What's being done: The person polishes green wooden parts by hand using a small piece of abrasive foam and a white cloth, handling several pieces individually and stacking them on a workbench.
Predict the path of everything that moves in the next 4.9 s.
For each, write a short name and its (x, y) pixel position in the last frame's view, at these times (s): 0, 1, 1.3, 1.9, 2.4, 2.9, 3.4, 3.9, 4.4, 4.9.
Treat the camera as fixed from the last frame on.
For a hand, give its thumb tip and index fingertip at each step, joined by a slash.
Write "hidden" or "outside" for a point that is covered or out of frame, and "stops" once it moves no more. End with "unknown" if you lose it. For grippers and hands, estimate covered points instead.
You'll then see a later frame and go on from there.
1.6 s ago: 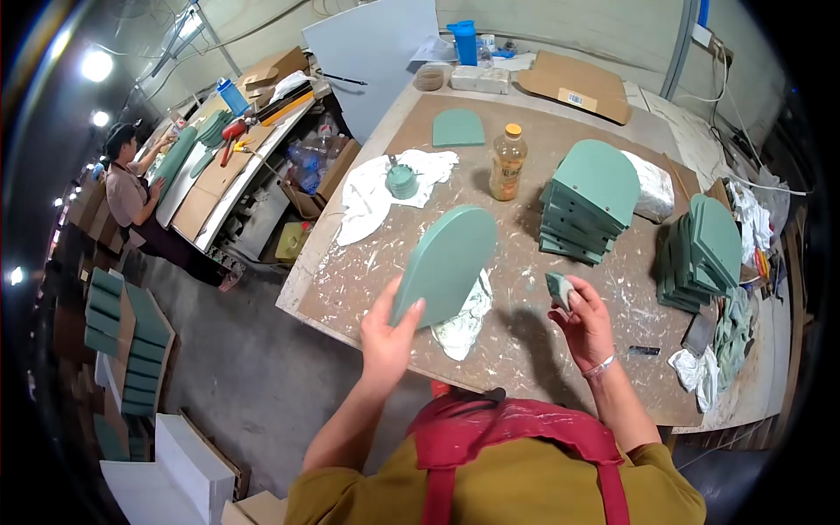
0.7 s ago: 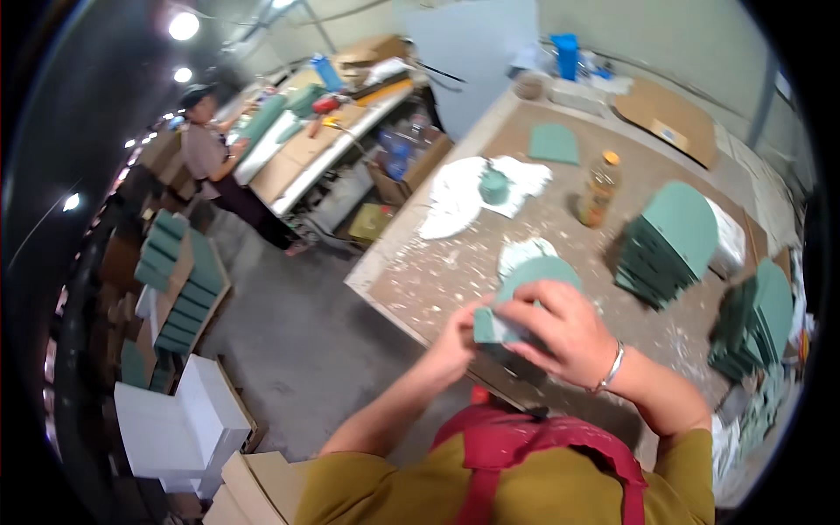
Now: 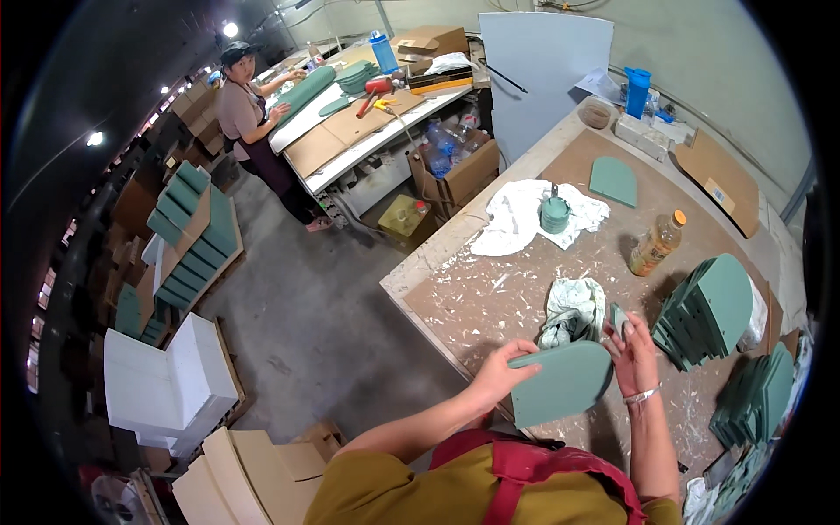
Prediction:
green arched wooden panel: (562, 382) (558, 382) (553, 345) (571, 372) (582, 391) (579, 394) (575, 388) (576, 394) (567, 374) (567, 380)
small abrasive foam piece: (618, 320) (654, 339) (674, 342) (663, 347) (628, 334) (619, 340) (626, 356) (614, 344) (664, 365) (653, 341)
left hand: (538, 368)/(537, 355) (541, 365)/(541, 346) (533, 334)/(530, 314) (558, 352)/(559, 335) (579, 364)/(584, 348) (580, 369)/(584, 353) (573, 365)/(577, 348) (579, 370)/(588, 352) (558, 341)/(563, 326) (563, 352)/(567, 343)
right hand: (628, 327)/(621, 317) (665, 348)/(658, 336) (680, 358)/(682, 337) (657, 365)/(671, 341) (626, 352)/(637, 323) (617, 358)/(630, 331) (623, 371)/(635, 346) (613, 361)/(625, 334) (660, 381)/(673, 358) (652, 358)/(659, 334)

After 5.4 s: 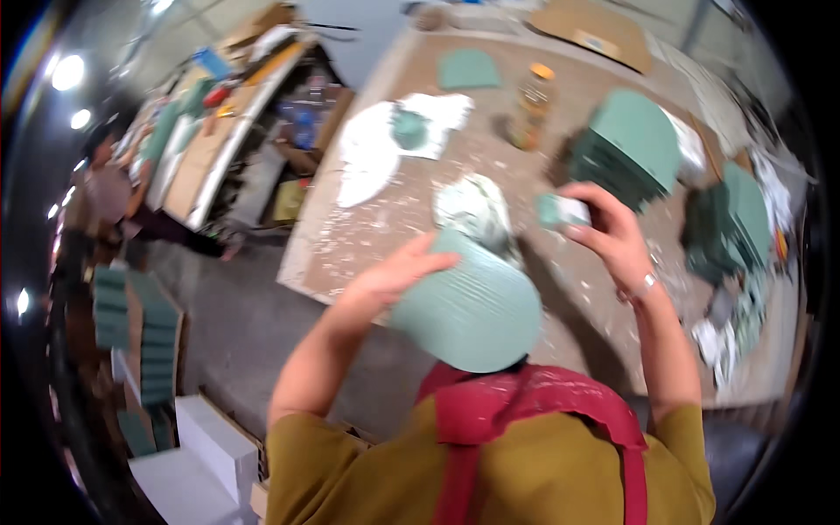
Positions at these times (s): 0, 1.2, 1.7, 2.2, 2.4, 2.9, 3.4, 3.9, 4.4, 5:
green arched wooden panel: (470, 304) (471, 293) (471, 237) (609, 125) (628, 122) (533, 155) (411, 257) (394, 237) (429, 234) (605, 257)
small abrasive foam piece: (562, 211) (544, 263) (623, 258) (661, 319) (659, 320) (661, 274) (657, 265) (507, 305) (473, 279) (625, 306)
left hand: (458, 259)/(469, 249) (457, 248)/(461, 232) (425, 179)/(442, 176) (562, 106)/(574, 105) (584, 105)/(594, 105) (467, 152)/(488, 148) (358, 278)/(371, 262) (387, 291)/(398, 269) (422, 309)/(444, 297) (472, 305)/(488, 266)
right hand: (568, 232)/(562, 198) (551, 275)/(546, 252) (622, 277)/(626, 247) (660, 336)/(663, 316) (660, 332)/(663, 314) (675, 290)/(663, 263) (669, 288)/(651, 267) (533, 314)/(497, 288) (507, 286)/(479, 261) (652, 320)/(638, 287)

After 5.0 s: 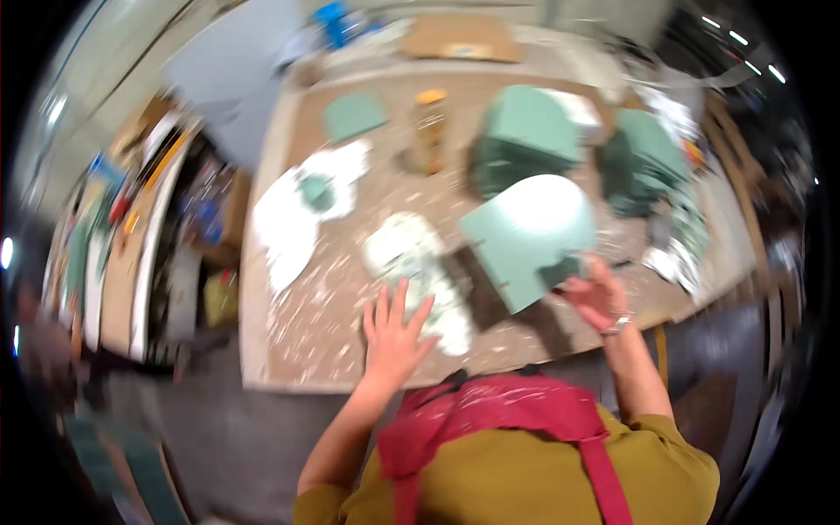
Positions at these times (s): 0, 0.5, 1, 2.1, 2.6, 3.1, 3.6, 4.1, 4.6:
green arched wooden panel: (529, 240) (643, 270) (663, 126) (607, 140) (605, 144) (608, 147) (606, 161) (554, 239) (479, 280)
small abrasive foam piece: (567, 270) (682, 299) (718, 145) hidden hidden hidden hidden hidden hidden
stack of green wooden panels: (643, 164) (643, 164) (643, 164) (619, 178) (618, 181) (618, 183) (620, 199) (569, 293) (471, 347)
left hand: (432, 338)/(429, 298) (538, 283)/(539, 268) (639, 104)/(631, 106) (575, 169)/(582, 187) (581, 170)/(582, 177) (583, 181)/(584, 186) (584, 195)/(583, 200) (530, 287)/(514, 272) (438, 295)/(445, 296)
right hand: (597, 269)/(571, 249) (698, 307)/(679, 287) (731, 155)/(711, 144) (642, 189)/(632, 188) (646, 178)/(632, 179) (642, 192)/(631, 194) (635, 208)/(625, 205) (610, 262)/(600, 270) (558, 326)/(532, 325)

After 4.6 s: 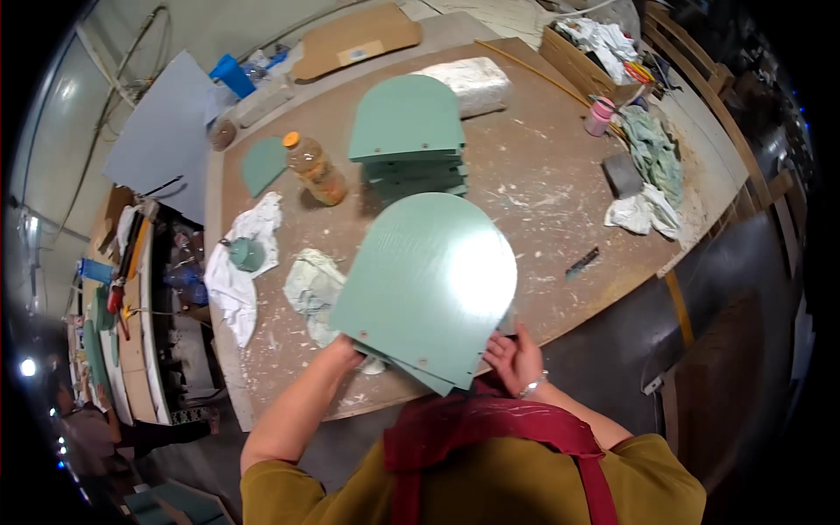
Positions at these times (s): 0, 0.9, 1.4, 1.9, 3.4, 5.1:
green arched wooden panel: (428, 286) (447, 280) stops
small abrasive foam piece: hidden (487, 139) (333, 274) (339, 296) (462, 183) (470, 411)
stack of green wooden panels: (423, 361) (412, 324) stops
left hand: (384, 312)/(396, 309) (344, 304)/(314, 274) (502, 313)/(480, 259) (505, 316)/(483, 259) (489, 321)/(480, 264) (457, 252)/(461, 207)
right hand: (519, 321)/(493, 323) (504, 149)/(487, 130) (342, 271)/(322, 260) (348, 294)/(331, 289) (478, 183)/(471, 171) (482, 411)/(492, 382)

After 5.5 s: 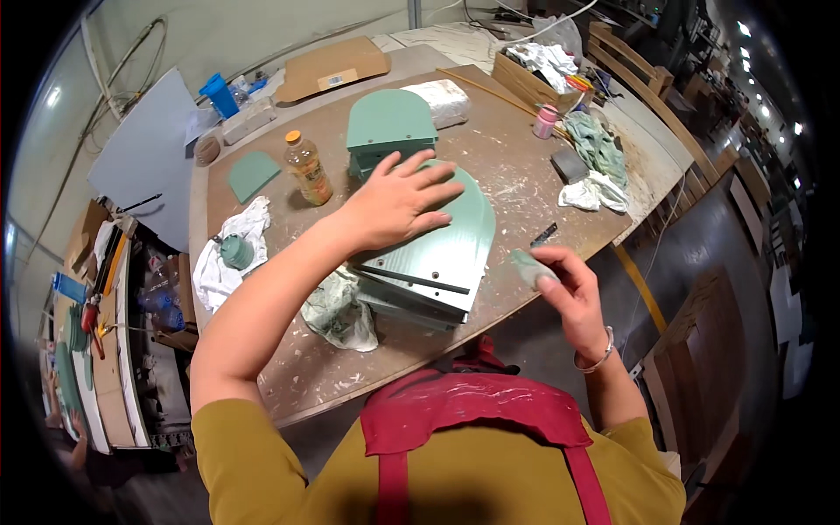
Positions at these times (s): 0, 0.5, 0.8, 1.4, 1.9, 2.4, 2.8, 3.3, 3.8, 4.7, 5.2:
small abrasive foam piece: (532, 269) (415, 295) (429, 290) (546, 259) (439, 146) (377, 190) (389, 176) (479, 135) (422, 237) (418, 293) (408, 281)
green-stained white cloth: (339, 310) (339, 310) (339, 310) (339, 310) (339, 310) (339, 310) (339, 310) (339, 310) (305, 241) (481, 201) (452, 183)
left hand: (443, 216)/(454, 182) (462, 213)/(444, 171) (462, 215)/(444, 175) (460, 211)/(447, 173) (463, 269)/(467, 225) (469, 275)/(471, 227) (464, 279)/(470, 230) (324, 224)/(313, 198) (285, 244)/(278, 239) (464, 213)/(473, 193) (437, 183)/(445, 165)
right hand: (537, 283)/(532, 255) (425, 315)/(421, 283) (432, 310)/(425, 281) (552, 278)/(556, 252) (451, 148)/(442, 138) (383, 187)/(372, 185) (395, 172)/(389, 167) (489, 131)/(475, 131) (439, 229)/(416, 231) (429, 290)/(418, 293) (419, 276)/(410, 277)

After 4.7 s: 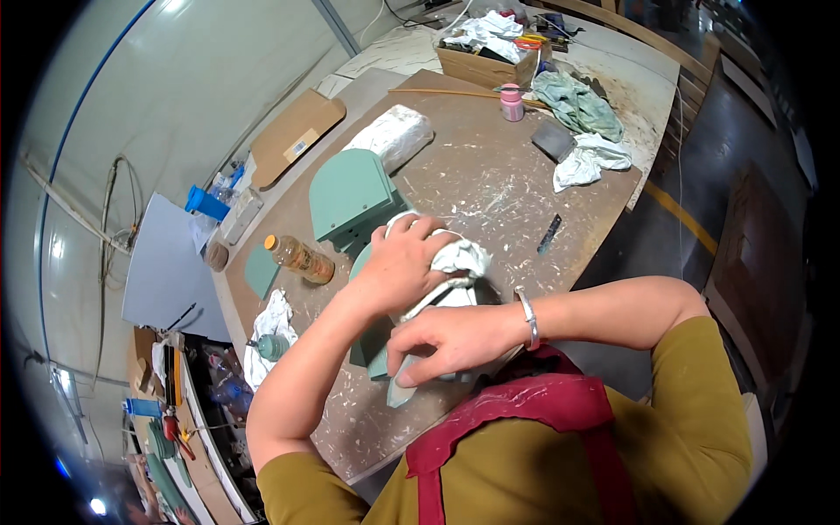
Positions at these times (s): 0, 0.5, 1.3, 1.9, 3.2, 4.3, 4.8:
green arched wooden panel: (417, 299) (421, 294) (342, 195) stops
green arched wooden panel: hidden hidden (368, 330) (368, 330) (417, 303) (380, 296) (283, 211)
small abrasive foam piece: (403, 385) (391, 376) (321, 264) (333, 277) (433, 209) (454, 161) (495, 167)
green-stained white cloth: (446, 260) (415, 246) (431, 274) (470, 341) (351, 387) stops
left hand: (441, 268)/(445, 241) (407, 244)/(410, 220) (470, 310)/(413, 274) (461, 372)/(444, 333) (388, 286)/(345, 276) (325, 266)/(321, 271) (227, 198)/(230, 203)
right hand: (408, 383)/(407, 379) (396, 373)/(396, 367) (318, 251)/(321, 264) (326, 260)/(336, 271) (449, 208)/(429, 204) (469, 162)/(448, 148) (507, 163)/(487, 158)

